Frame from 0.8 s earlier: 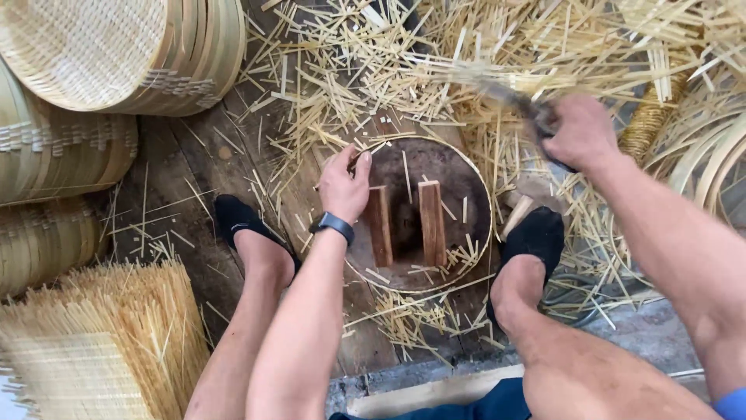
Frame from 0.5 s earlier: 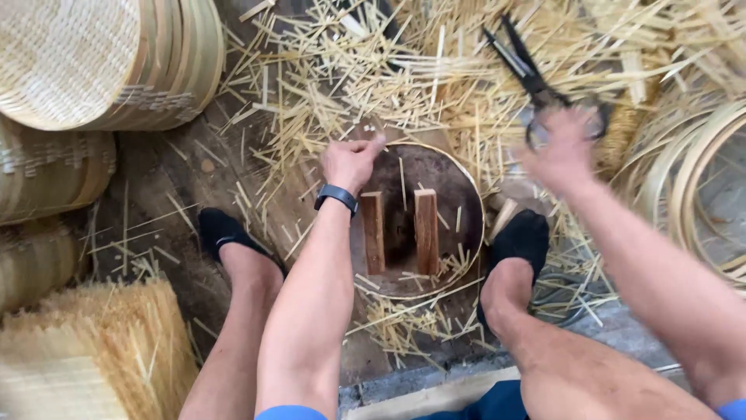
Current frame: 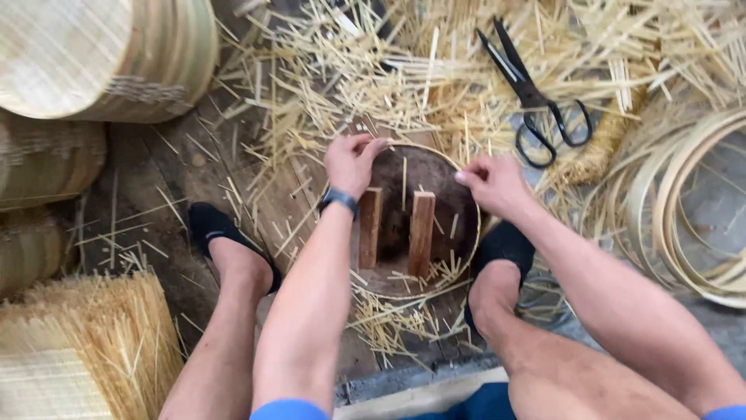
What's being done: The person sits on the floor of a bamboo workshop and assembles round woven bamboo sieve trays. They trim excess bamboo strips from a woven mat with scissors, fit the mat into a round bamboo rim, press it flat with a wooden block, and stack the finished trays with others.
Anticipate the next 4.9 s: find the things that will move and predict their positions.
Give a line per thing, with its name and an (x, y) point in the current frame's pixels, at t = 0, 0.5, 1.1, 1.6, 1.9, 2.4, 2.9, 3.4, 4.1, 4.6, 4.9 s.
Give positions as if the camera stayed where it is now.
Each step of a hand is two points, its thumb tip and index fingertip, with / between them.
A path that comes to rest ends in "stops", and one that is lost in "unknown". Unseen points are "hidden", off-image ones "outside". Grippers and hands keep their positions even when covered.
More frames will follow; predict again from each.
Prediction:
round dark wooden press block: (404, 222) (398, 208) (394, 197) (390, 169) (394, 179) (388, 202) (424, 213) (463, 222) (341, 169) stops
round woven bamboo tray: (404, 222) (399, 207) (397, 193) (391, 165) (395, 176) (363, 177) (409, 181) (357, 171) (348, 169) (375, 169) (378, 121)
left hand: (374, 139)/(361, 138) (325, 208)/(319, 210) (339, 237)/(333, 243) (390, 243)/(382, 245) (341, 229)/(335, 232) (333, 253)/(315, 218) (376, 246)/(350, 187) (305, 206)/(302, 174) (232, 154)/(258, 164) (460, 203)/(437, 163) (390, 230)/(393, 202)
right hand: (461, 176)/(469, 174) (471, 192)/(476, 192) (468, 179)/(473, 176) (472, 179)/(480, 178) (437, 187)/(450, 164) (400, 196)/(397, 168) (435, 191)/(418, 173) (462, 204)/(448, 183) (464, 223)/(446, 214) (467, 225)/(467, 220) (462, 222)/(458, 215)

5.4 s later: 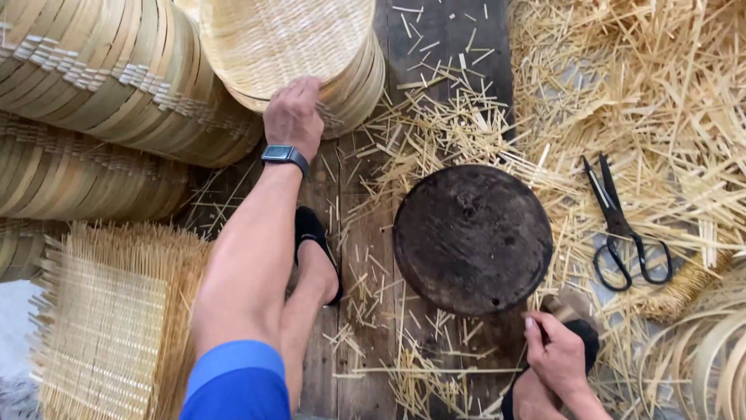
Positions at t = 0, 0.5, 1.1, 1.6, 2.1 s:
round woven bamboo tray: (287, 29) (288, 45) hidden hidden hidden
square woven bamboo mat: (99, 335) (99, 335) (99, 335) (70, 336) (126, 302)
left hand: (303, 99)/(318, 83) (306, 104)/(314, 87) (220, 326)/(164, 286) (148, 342)/(111, 335) (218, 321)/(178, 309)
right hand: (529, 322)/(527, 313) (526, 322)/(526, 313) (530, 307)/(531, 303) (531, 300)/(532, 300) (528, 296)/(535, 297)

